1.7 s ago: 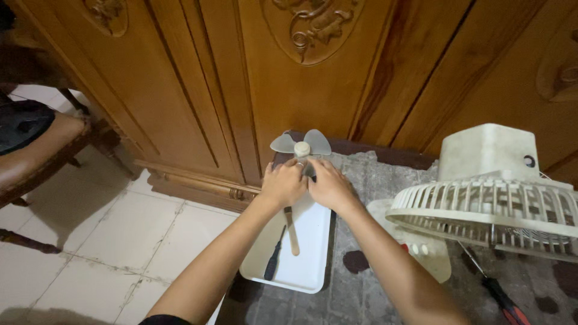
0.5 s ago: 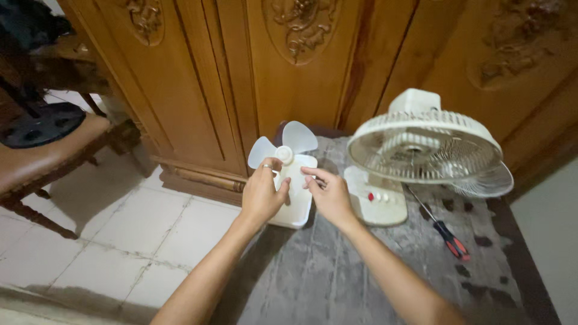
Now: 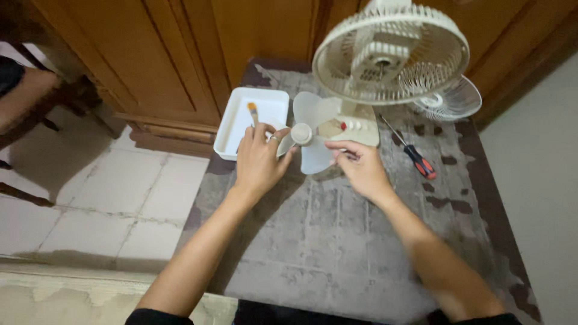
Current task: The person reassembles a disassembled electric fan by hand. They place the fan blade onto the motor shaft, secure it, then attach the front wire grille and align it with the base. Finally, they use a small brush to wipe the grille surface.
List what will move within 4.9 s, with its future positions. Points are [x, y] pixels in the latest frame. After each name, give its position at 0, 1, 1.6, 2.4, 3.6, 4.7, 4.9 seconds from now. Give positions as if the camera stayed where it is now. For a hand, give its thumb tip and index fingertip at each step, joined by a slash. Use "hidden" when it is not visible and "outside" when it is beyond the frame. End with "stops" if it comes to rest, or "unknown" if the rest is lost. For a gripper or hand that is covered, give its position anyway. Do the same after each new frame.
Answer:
translucent three-blade fan propeller: [303, 135] [358, 176] [359, 178] [385, 162] [450, 74] [438, 29] [437, 28]
cream table fan body with rear guard: [379, 68] [379, 68] [379, 68] [379, 68] [373, 76] [368, 57] [367, 57]
left hand: [291, 152]/[287, 131] [351, 193]/[347, 170] [353, 195]/[348, 171] [347, 153]/[339, 126] [328, 52]/[333, 36] [349, 62]/[328, 44] [343, 58]/[323, 43]
right hand: [337, 154]/[329, 144] [356, 190]/[357, 165] [358, 191]/[358, 166] [379, 173]/[398, 156] [434, 85]/[468, 70] [424, 41]/[455, 20] [424, 41]/[454, 20]

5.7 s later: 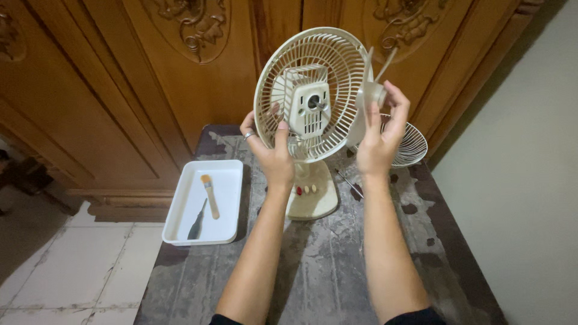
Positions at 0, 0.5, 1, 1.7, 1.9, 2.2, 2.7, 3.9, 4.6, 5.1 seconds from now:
translucent three-blade fan propeller: [371, 94] [360, 96] [346, 100] [332, 103] [328, 110] [329, 113] [327, 114] [316, 104] [313, 92] [310, 87]
cream table fan body with rear guard: [309, 117] [312, 116] [307, 119] [305, 119] [306, 124] [308, 125] [306, 124] [304, 130] stops
left hand: [281, 123]/[259, 111] [279, 128]/[266, 104] [294, 132]/[275, 115] [284, 159]/[270, 119] [246, 132]/[258, 108] [261, 94]/[267, 89] [278, 73]/[278, 75] [286, 83]/[284, 87] [282, 78]/[288, 83] [281, 81]/[288, 86]
right hand: [371, 105]/[384, 85] [362, 118]/[365, 99] [353, 122]/[360, 101] [341, 124]/[349, 101] [338, 126]/[346, 105] [341, 111]/[348, 110] [330, 113]/[327, 94] [320, 106]/[316, 95] [327, 97]/[320, 94] [328, 93]/[326, 98]

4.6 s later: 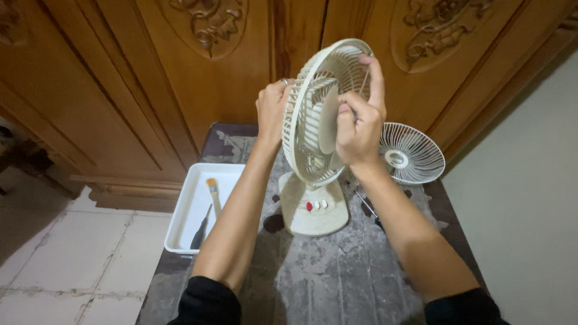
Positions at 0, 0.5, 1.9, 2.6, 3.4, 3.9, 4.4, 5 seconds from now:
translucent three-blade fan propeller: [335, 116] [335, 108] [336, 102] [332, 101] [339, 165] stops
cream table fan body with rear guard: [314, 135] [315, 139] [319, 137] [316, 134] [323, 140] [324, 143] [322, 144] [327, 155]
left hand: [295, 82]/[300, 87] [293, 85]/[300, 90] [293, 83]/[298, 87] [291, 82]/[294, 82] [303, 151]/[276, 108] [278, 139]/[263, 109] [271, 133]/[275, 121] [277, 153]/[274, 128]
right hand: [344, 108]/[336, 104] [344, 102]/[341, 107] [346, 100]/[343, 105] [344, 97]/[337, 97] [365, 130]/[364, 111] [359, 170]/[363, 175] [371, 157]/[394, 137] [371, 169]/[392, 153]

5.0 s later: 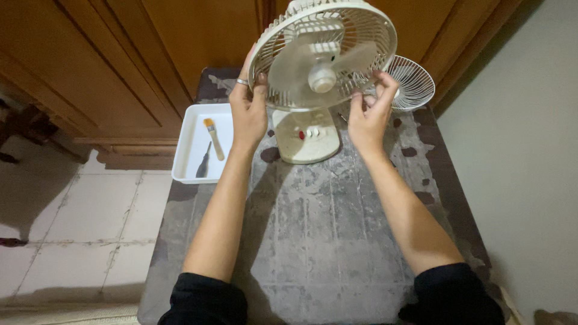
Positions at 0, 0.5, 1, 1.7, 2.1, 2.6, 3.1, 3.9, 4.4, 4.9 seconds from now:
cream table fan body with rear guard: [314, 81] [317, 88] [320, 99] [322, 89] [320, 88] [322, 88] [323, 76] stops
left hand: [264, 78]/[259, 52] [268, 101]/[255, 72] [316, 169]/[289, 134] [312, 158]/[300, 121] [311, 158]/[296, 124] [312, 157]/[298, 122] [340, 155]/[342, 130] [389, 131]/[390, 106] [397, 129]/[397, 104] [395, 118]/[388, 113]
right hand: [358, 93]/[378, 74] [351, 111]/[369, 93] [321, 148]/[331, 131] [315, 151]/[328, 126] [314, 156]/[328, 128] [318, 154]/[333, 128] [354, 135]/[365, 124] [412, 121]/[424, 113] [407, 124]/[431, 103] [407, 123]/[434, 105]

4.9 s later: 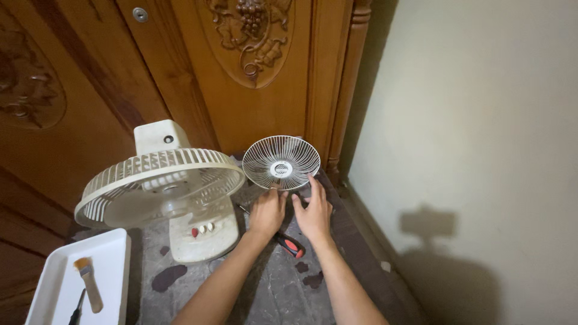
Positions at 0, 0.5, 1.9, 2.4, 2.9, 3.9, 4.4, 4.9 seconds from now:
white wire front grille: [281, 163] [283, 169] [257, 237] [235, 241] [220, 243] [221, 262] [219, 266] [213, 279]
left hand: [285, 194]/[278, 190] [279, 196]/[271, 195] [192, 290]/[195, 287] [154, 299]/[172, 303] [151, 293]/[174, 299] [148, 300]/[162, 305] [135, 304]/[156, 296] [143, 307]/[145, 283]
right hand: [294, 197]/[311, 174] [296, 194]/[327, 168] [278, 235]/[289, 204] [277, 229]/[270, 201] [237, 268]/[262, 214] [230, 285]/[253, 223] [213, 273]/[230, 228] [231, 250]/[233, 255]

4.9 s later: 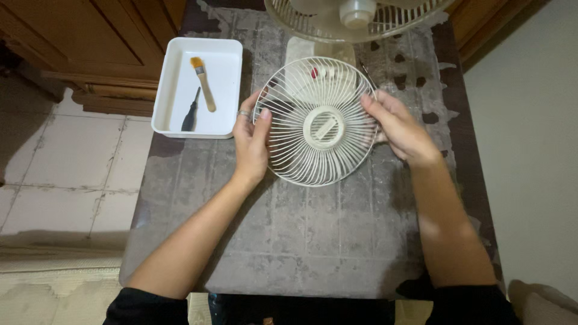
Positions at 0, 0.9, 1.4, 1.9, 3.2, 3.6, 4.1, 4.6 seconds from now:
cream table fan body with rear guard: [339, 29] [339, 29] [339, 29] [339, 29] outside stops
white wire front grille: [316, 122] [334, 130] [325, 117] [327, 108] outside stops
left hand: [266, 112]/[264, 91] [280, 120]/[285, 106] [275, 118]/[269, 96] [274, 118]/[264, 91] [306, 1]/outside [308, 5]/outside [308, 8]/outside [311, 2]/outside
right hand: [364, 96]/[355, 105] [367, 107]/[365, 79] [369, 107]/[374, 75] [368, 106]/[380, 66] [424, 12]/outside [423, 19]/outside [412, 27]/outside [406, 20]/outside

